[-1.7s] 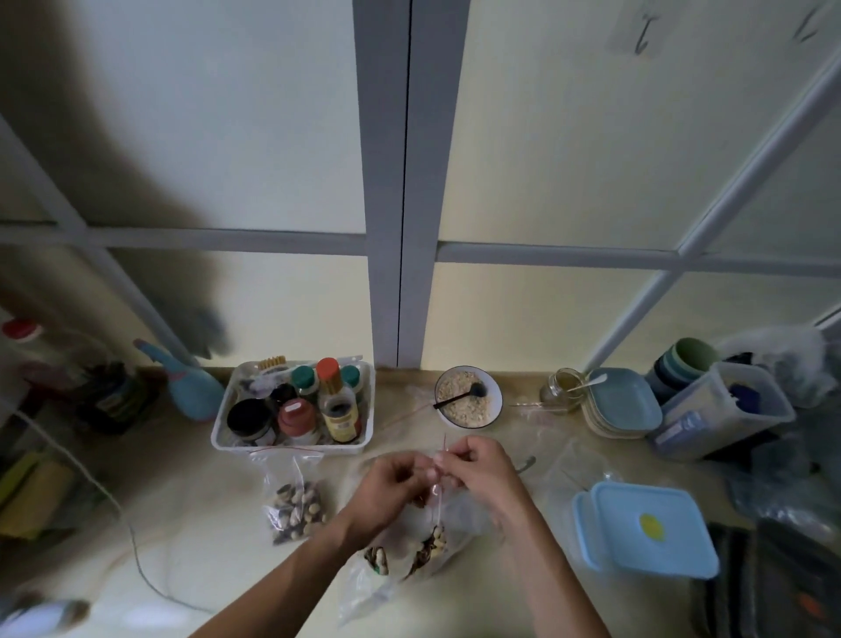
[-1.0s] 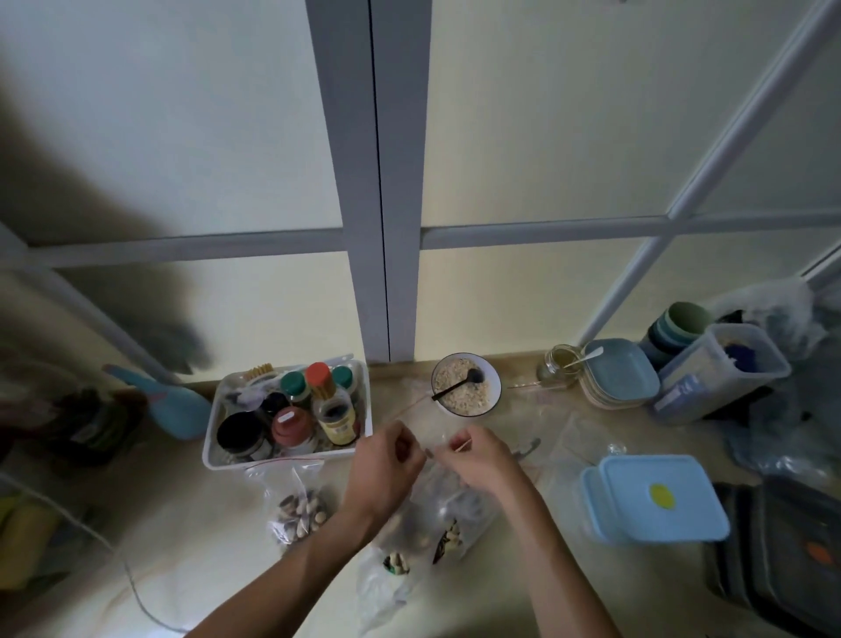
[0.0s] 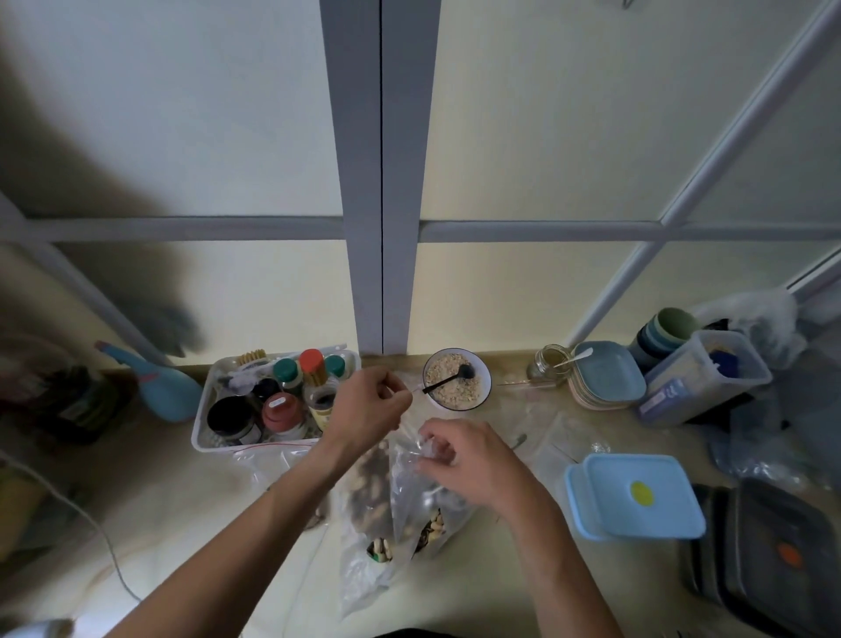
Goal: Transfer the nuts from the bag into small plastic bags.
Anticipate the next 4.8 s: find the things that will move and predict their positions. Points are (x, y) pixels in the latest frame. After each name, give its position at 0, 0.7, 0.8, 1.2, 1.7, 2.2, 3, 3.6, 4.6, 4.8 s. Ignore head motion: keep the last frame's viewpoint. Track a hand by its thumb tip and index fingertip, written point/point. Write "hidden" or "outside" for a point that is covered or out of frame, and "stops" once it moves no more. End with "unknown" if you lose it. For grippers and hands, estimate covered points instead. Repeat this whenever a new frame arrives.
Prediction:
small clear zip bag: (414, 460) (435, 523) (451, 566) (443, 566) (409, 522) (394, 492) (389, 485) (337, 465) (383, 520) (396, 522)
long metal spoon: (513, 446) (513, 446) (513, 446) (513, 446) (475, 522) (510, 539) (508, 517) (442, 497) (442, 488) (449, 490)
large clear bag of mixed nuts: (397, 513) (397, 513) (397, 513) (397, 513) (397, 513) (425, 536) (424, 515) (406, 514) (397, 497) (397, 497)
left hand: (399, 396)/(402, 400) (457, 530)/(458, 524) (471, 572)/(473, 565) (461, 575)/(450, 559) (425, 507)/(405, 512) (412, 484)/(382, 473) (430, 499)/(427, 475) (392, 476)/(367, 449) (398, 537)/(392, 496) (390, 537)/(392, 499)
right hand: (412, 460)/(421, 445) (501, 431)/(495, 433) (524, 464)/(519, 478) (497, 464)/(497, 467) (450, 455)/(446, 471) (499, 457)/(493, 460) (501, 444)/(495, 461) (425, 463)/(421, 472) (445, 456)/(433, 459) (456, 455)/(442, 459)

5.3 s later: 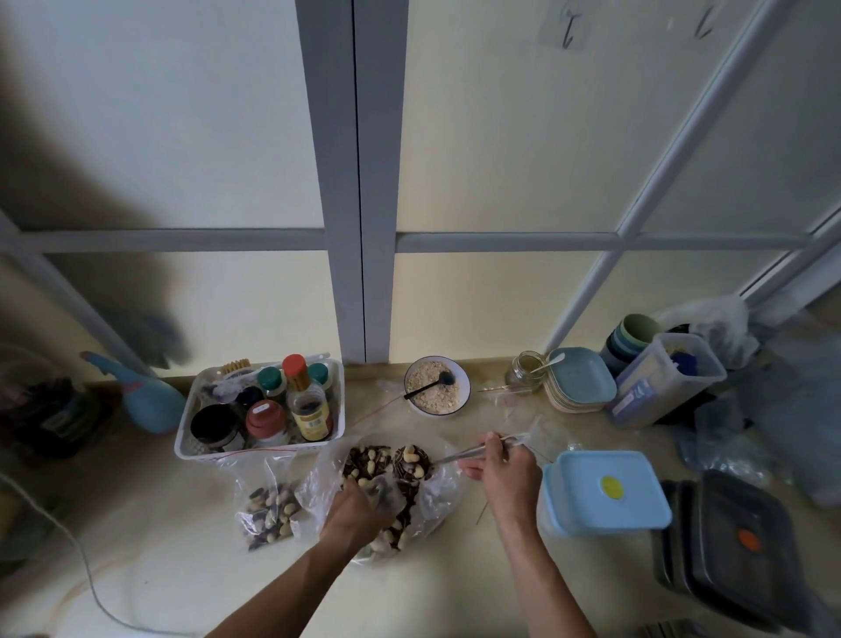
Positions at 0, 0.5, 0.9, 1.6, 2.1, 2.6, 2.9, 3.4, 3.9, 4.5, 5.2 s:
small clear zip bag: (381, 497) (395, 493) (384, 490) (385, 486) (384, 504) (381, 525) (375, 524) (386, 524) (372, 499) (370, 486) (348, 487)
long metal spoon: (456, 455) (453, 461) (430, 463) (432, 463) (436, 468) (409, 469) (403, 478) (415, 485) (453, 451) (405, 474) (435, 447)
left hand: (394, 492)/(367, 511) (416, 512)/(393, 484) (417, 487)/(376, 448) (411, 494)/(376, 443) (389, 521)/(371, 479) (392, 548)/(372, 499) (392, 540)/(372, 495) (392, 535)/(374, 493) (388, 510)/(376, 499) (392, 497)/(366, 454) (380, 488)/(358, 459)
right hand: (494, 436)/(478, 448) (465, 440)/(453, 452) (434, 454)/(420, 457) (447, 448)/(431, 459) (448, 446)/(444, 464) (422, 456)/(417, 466) (394, 469)/(390, 483) (428, 474)/(416, 481) (481, 436)/(463, 443) (413, 468)/(398, 467) (455, 435)/(446, 439)

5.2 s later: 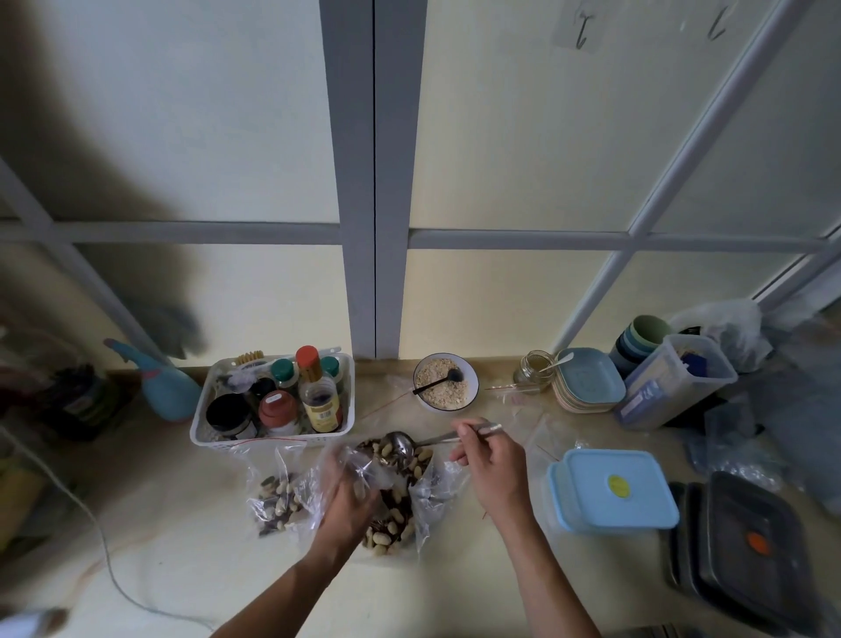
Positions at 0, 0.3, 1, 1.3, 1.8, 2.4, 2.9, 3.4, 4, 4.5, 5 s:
small clear zip bag: (357, 476) (360, 477) (373, 475) (370, 473) (359, 475) (362, 473) (353, 467) (352, 460) (354, 473) (361, 478) (378, 472)
long metal spoon: (443, 438) (432, 438) (420, 459) (433, 453) (451, 465) (432, 469) (447, 459) (454, 446) (423, 460) (442, 458) (445, 447)
large clear bag of mixed nuts: (393, 492) (393, 492) (393, 492) (393, 492) (393, 492) (393, 492) (393, 492) (407, 478) (396, 491) stops
left hand: (388, 478)/(368, 450) (390, 486)/(381, 471) (397, 476)/(376, 455) (395, 470)/(367, 447) (381, 474)/(382, 466) (386, 482)/(383, 458) (376, 475)/(360, 449) (375, 467)/(345, 439) (371, 485)/(379, 465) (381, 490)/(373, 465) (403, 487)/(372, 450)
right hand: (463, 427)/(454, 431) (453, 427)/(443, 431) (433, 462)/(426, 453) (458, 460)/(448, 459) (467, 446)/(460, 454) (446, 452)/(444, 459) (461, 439)/(459, 458) (477, 427)/(473, 447) (422, 451)/(417, 468) (467, 444)/(452, 457) (459, 428)/(444, 442)

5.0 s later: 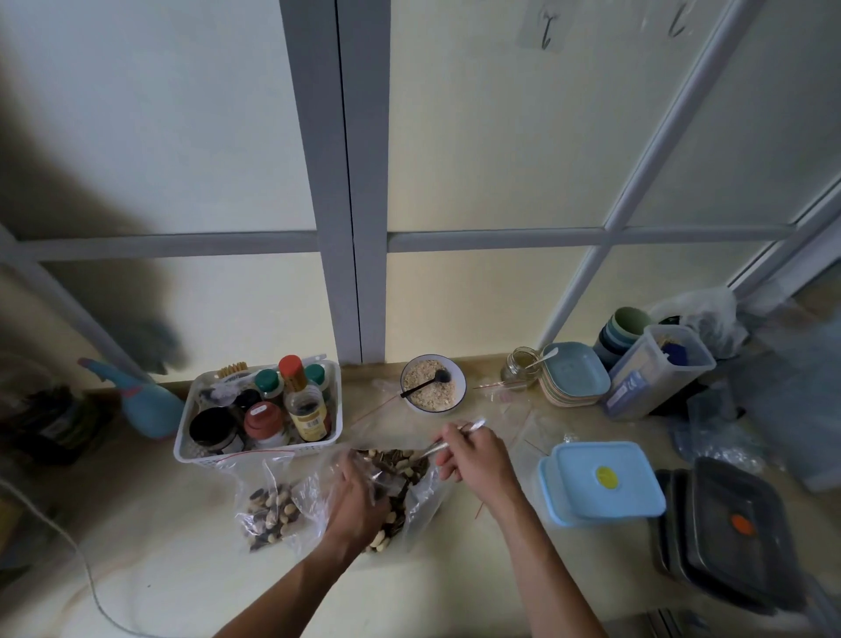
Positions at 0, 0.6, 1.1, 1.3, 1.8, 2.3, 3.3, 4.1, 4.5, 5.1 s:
small clear zip bag: (368, 479) (351, 480) (354, 484) (355, 487) (353, 504) (353, 499) (354, 497) (344, 510) (326, 512) (325, 507)
long metal spoon: (434, 450) (422, 434) (435, 461) (414, 470) (398, 475) (409, 479) (398, 487) (428, 479) (396, 491) (415, 484)
left hand: (394, 492)/(361, 457) (372, 493)/(358, 457) (370, 495)/(360, 467) (369, 501)/(358, 459) (371, 513)/(350, 471) (373, 513)/(374, 490) (368, 502)/(373, 496) (362, 521)/(335, 483) (353, 518)/(334, 490) (350, 516)/(339, 495)
right hand: (446, 431)/(432, 445) (447, 430)/(431, 430) (447, 441)/(446, 461) (427, 457)/(422, 469) (392, 469)/(383, 479) (428, 467)/(412, 474) (410, 479)/(393, 479) (450, 467)/(441, 478) (396, 481)/(393, 490) (433, 462)/(419, 484)

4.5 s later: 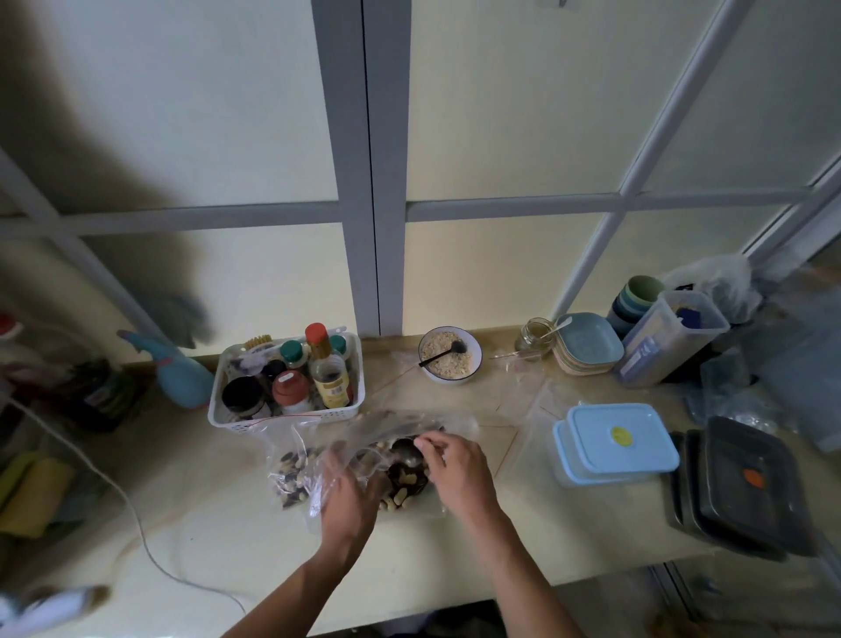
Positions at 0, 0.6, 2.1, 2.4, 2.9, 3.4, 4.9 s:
small clear zip bag: (355, 467) (353, 463) (376, 463) (366, 468) (364, 477) (364, 472) (374, 477)
long metal spoon: (420, 446) (437, 441) (459, 413) (449, 427) (441, 414) (438, 412) (486, 437)
large clear bag of mixed nuts: (401, 467) (401, 467) (401, 467) (401, 467) (401, 467) (401, 467) (411, 452)
left hand: (381, 473)/(362, 448) (377, 471)/(366, 453) (397, 464)/(387, 450) (390, 464)/(376, 454) (386, 467)/(372, 463) (381, 463)/(376, 458) (387, 474)/(385, 465)
right hand: (421, 436)/(418, 447) (455, 421)/(442, 441) (487, 413)/(471, 420) (460, 408)/(454, 427) (448, 396)/(446, 417) (435, 397)/(453, 414) (424, 480)/(435, 480)

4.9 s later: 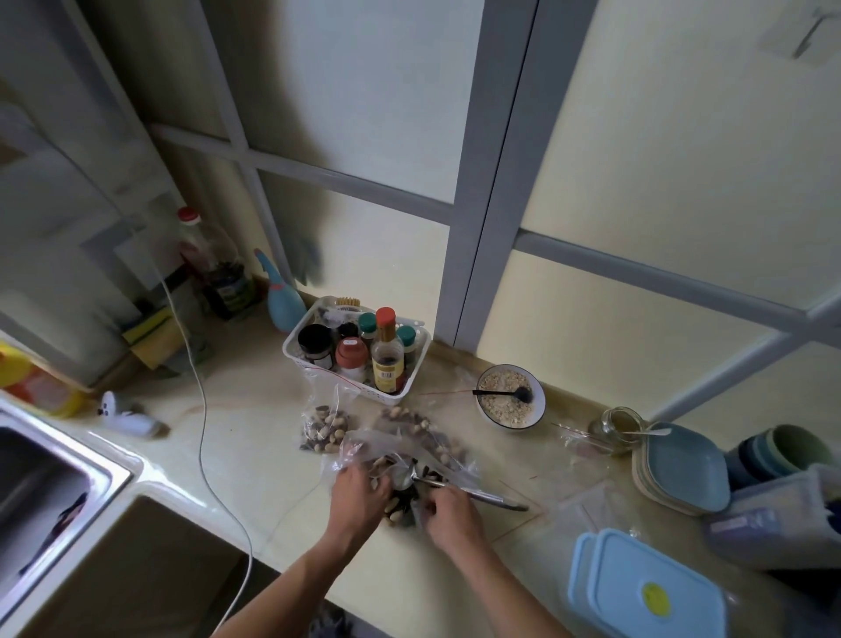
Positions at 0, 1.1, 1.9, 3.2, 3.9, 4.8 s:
small clear zip bag: (373, 468) (378, 471) (398, 474) (397, 496) (410, 497) (307, 472)
left hand: (384, 473)/(389, 464) (385, 472)/(391, 466) (404, 480)/(404, 473) (383, 505)/(387, 472) (420, 507)/(427, 509) (311, 446)/(322, 450)
right hand: (417, 499)/(429, 506) (424, 488)/(432, 488) (437, 480)/(421, 459) (431, 479)/(423, 474) (449, 437)/(442, 435) (314, 426)/(313, 424)

